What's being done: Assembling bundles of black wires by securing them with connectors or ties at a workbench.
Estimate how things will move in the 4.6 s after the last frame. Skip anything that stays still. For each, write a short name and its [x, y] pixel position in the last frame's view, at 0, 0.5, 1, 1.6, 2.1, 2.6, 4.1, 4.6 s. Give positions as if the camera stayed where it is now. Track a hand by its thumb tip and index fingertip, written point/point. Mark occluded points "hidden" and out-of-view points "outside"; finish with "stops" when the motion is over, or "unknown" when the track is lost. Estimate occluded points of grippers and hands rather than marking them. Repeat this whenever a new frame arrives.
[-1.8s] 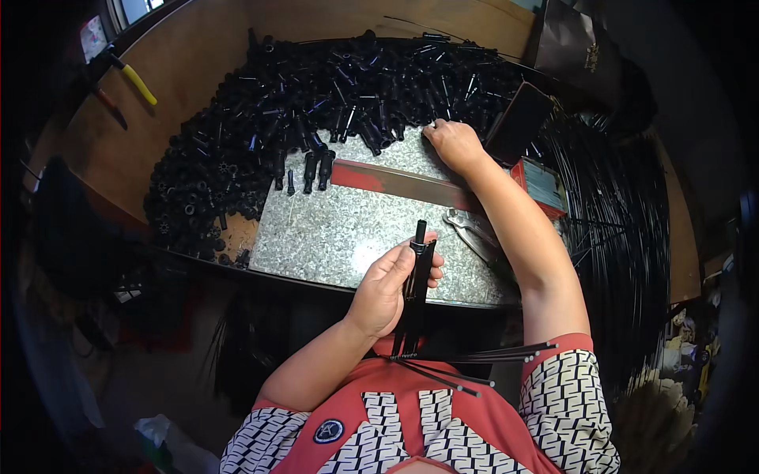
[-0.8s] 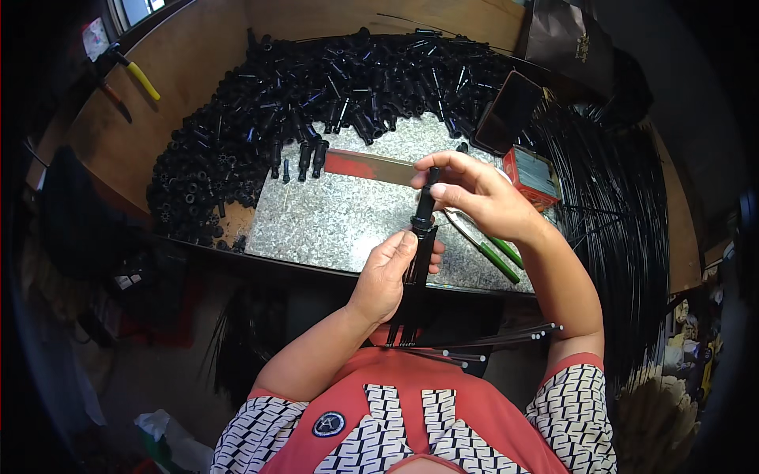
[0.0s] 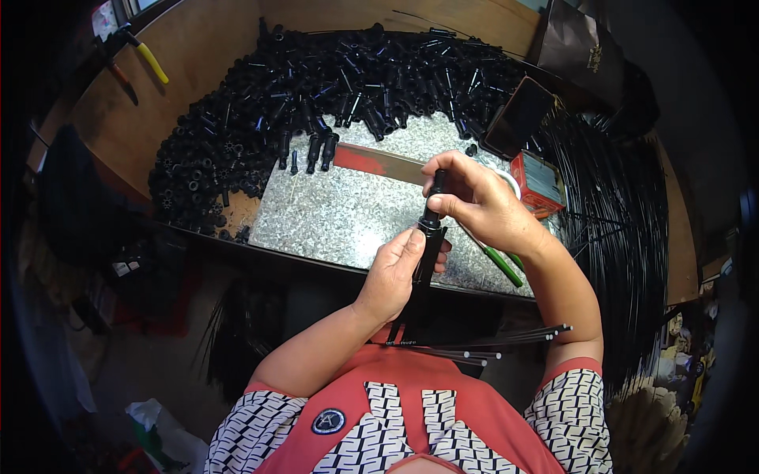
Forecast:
bundle of black wire ribs: [416, 296] [414, 297] [412, 298] [403, 298] [400, 300] [400, 301] [383, 287] [362, 262]
black plastic tube connector: [434, 203] [431, 204] [428, 205] [405, 201] [395, 199] [389, 203] [357, 203] [344, 185]
left hand: [421, 233]/[442, 237] [414, 230]/[440, 236] [411, 230]/[436, 226] [392, 229]/[417, 225] [385, 227]/[407, 216] [383, 238]/[406, 218] [356, 235]/[388, 214] [306, 222]/[339, 200]
right hand: [432, 204]/[427, 177] [430, 205]/[426, 177] [426, 249]/[427, 225] [414, 245]/[435, 227] [402, 250]/[407, 271] [403, 248]/[397, 272] [382, 253]/[391, 272] [357, 233]/[376, 240]

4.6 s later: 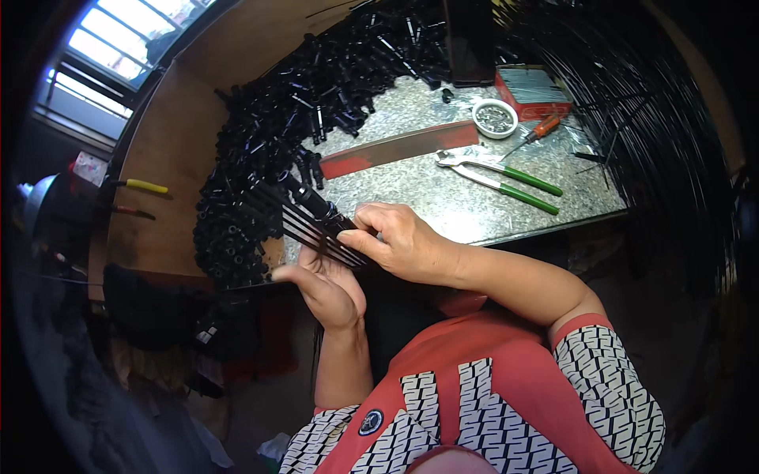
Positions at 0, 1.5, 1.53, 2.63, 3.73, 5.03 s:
bundle of black wire ribs: [362, 261] [326, 272] [325, 269] [318, 279] [330, 268] [361, 277]
black plastic tube connector: [314, 204] [286, 232] [287, 229] [281, 258] [293, 260] [346, 269]
green-handled pincers: [496, 177] [496, 177] [496, 177] [496, 177] [484, 171] [448, 295]
left hand: [292, 252]/[319, 217] [309, 249]/[292, 223] [315, 248]/[291, 224] [320, 254]/[301, 248] [333, 247]/[320, 247] [395, 307]/[389, 258]
right hand: [347, 237]/[372, 234] [321, 263]/[347, 256] [321, 259]/[347, 253] [329, 269]/[344, 262] [513, 192]/[525, 184] [489, 336]/[489, 322]

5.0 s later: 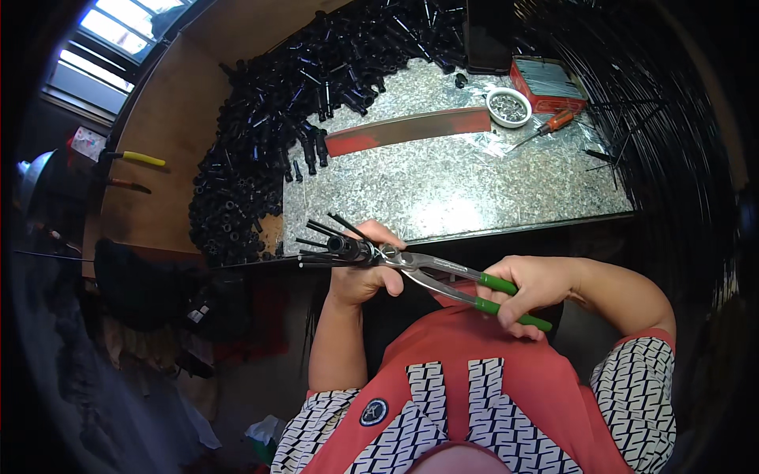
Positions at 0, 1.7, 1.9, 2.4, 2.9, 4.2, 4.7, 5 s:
bundle of black wire ribs: [365, 258] [368, 249] [362, 250] [358, 249] [373, 251] [343, 247] [351, 268] [357, 288]
black plastic tube connector: [350, 249] [356, 237] [346, 237] [338, 234] [368, 236] [326, 236] [338, 258] [365, 290]
green-handled pincers: [454, 282] [452, 253] [447, 256] [446, 253] [462, 246] [441, 214] [447, 256] [469, 300]
left hand: [400, 292]/[394, 241] [404, 286]/[397, 247] [402, 279]/[391, 238] [384, 289]/[376, 210] [426, 284]/[383, 226] [370, 271]/[361, 237] [374, 302]/[372, 244] [401, 323]/[405, 258]
right hand: [494, 328]/[493, 313] [484, 276]/[479, 264] [473, 281]/[477, 280] [480, 275]/[494, 254] [509, 248]/[520, 225] [502, 190]/[511, 183] [509, 262]/[523, 244] [526, 342]/[521, 320]

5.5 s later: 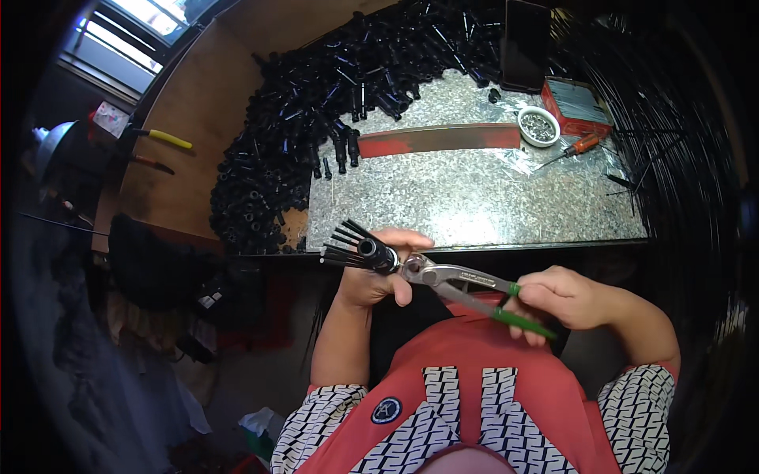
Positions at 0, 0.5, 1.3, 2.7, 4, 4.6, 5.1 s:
bundle of black wire ribs: [374, 258] [373, 250] [394, 251] [406, 263] [386, 254] [401, 251] [406, 256]
black plastic tube connector: [377, 254] [376, 243] [401, 243] [408, 253] [384, 249] [399, 241] [412, 244]
green-handled pincers: [472, 289] [468, 278] [476, 260] [506, 123] [490, 116] [502, 133] [452, 236]
left hand: [401, 310]/[421, 241] [402, 300]/[423, 241] [436, 297]/[437, 235] [451, 278]/[428, 232] [432, 263]/[409, 225] [445, 258]/[419, 212] [453, 280]/[424, 212]
right hand: [520, 300]/[516, 311] [516, 289]/[514, 285] [524, 282]/[500, 257] [542, 126]/[542, 126] [523, 129]/[525, 123] [488, 179]/[487, 183] [439, 258]/[434, 245]

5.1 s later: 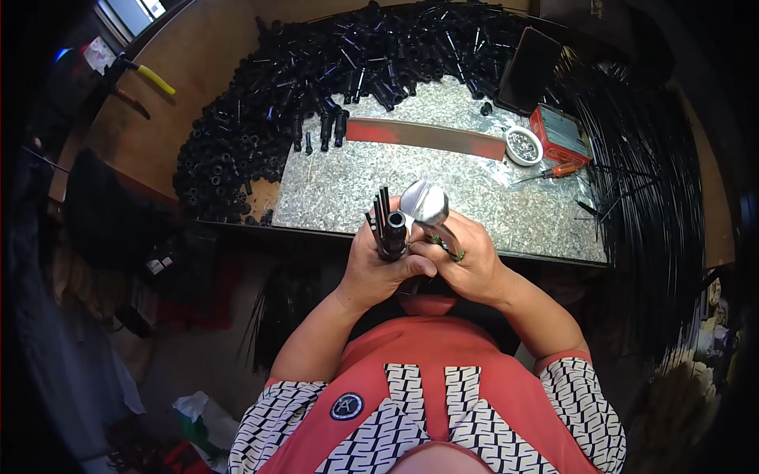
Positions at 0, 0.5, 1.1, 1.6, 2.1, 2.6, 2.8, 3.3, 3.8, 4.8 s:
bundle of black wire ribs: [387, 241] [385, 238] [380, 240] [381, 239] [359, 244] [332, 245] [333, 241] [341, 240] [353, 242] [350, 241]
black plastic tube connector: [395, 230] [396, 231] [392, 230] [393, 229] [362, 234] [330, 234] [330, 229] [341, 228] [355, 230] [355, 229]
green-handled pincers: [436, 228] [441, 236] [445, 229] [434, 248] [408, 211] [422, 256] [419, 252] [428, 249] [436, 249] [431, 254]
left hand: [434, 271]/[409, 201] [433, 275]/[411, 209] [426, 270]/[405, 210] [425, 270]/[400, 207] [400, 277]/[386, 202] [357, 274]/[380, 224] [368, 274]/[389, 227] [383, 276]/[397, 225] [406, 278]/[405, 228] [412, 272]/[398, 225]
right hand: [420, 248]/[416, 234] [418, 250]/[410, 237] [413, 250]/[410, 238] [410, 256]/[409, 239] [394, 257]/[402, 242] [475, 268]/[441, 224] [467, 271]/[434, 224] [463, 259]/[443, 214] [475, 253]/[451, 215] [479, 264]/[452, 218]

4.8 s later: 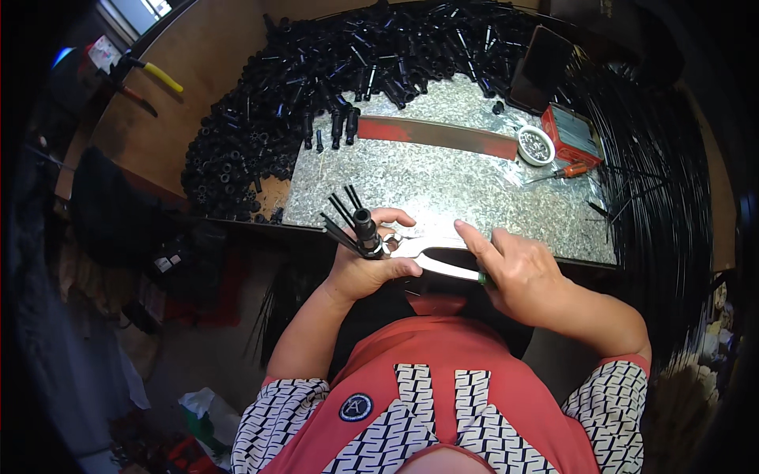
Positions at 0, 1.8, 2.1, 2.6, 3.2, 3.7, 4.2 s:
bundle of black wire ribs: [362, 241] [385, 261] [577, 264] [429, 248] [468, 257] [456, 253] [464, 224]
green-handled pincers: [444, 255] [499, 201] stops
left hand: [424, 273]/[410, 224] [238, 217]/[300, 190] [436, 316]/[469, 318] [434, 205]/[389, 111] [463, 212]/[453, 189] [474, 187]/[480, 171] [265, 168]/[256, 168]
right hand: [492, 265]/[465, 218] [453, 331]/[454, 264] [647, 290]/[602, 259] [419, 293]/[443, 290] [456, 243]/[474, 223] [476, 213]/[471, 206] [477, 167]/[473, 163]

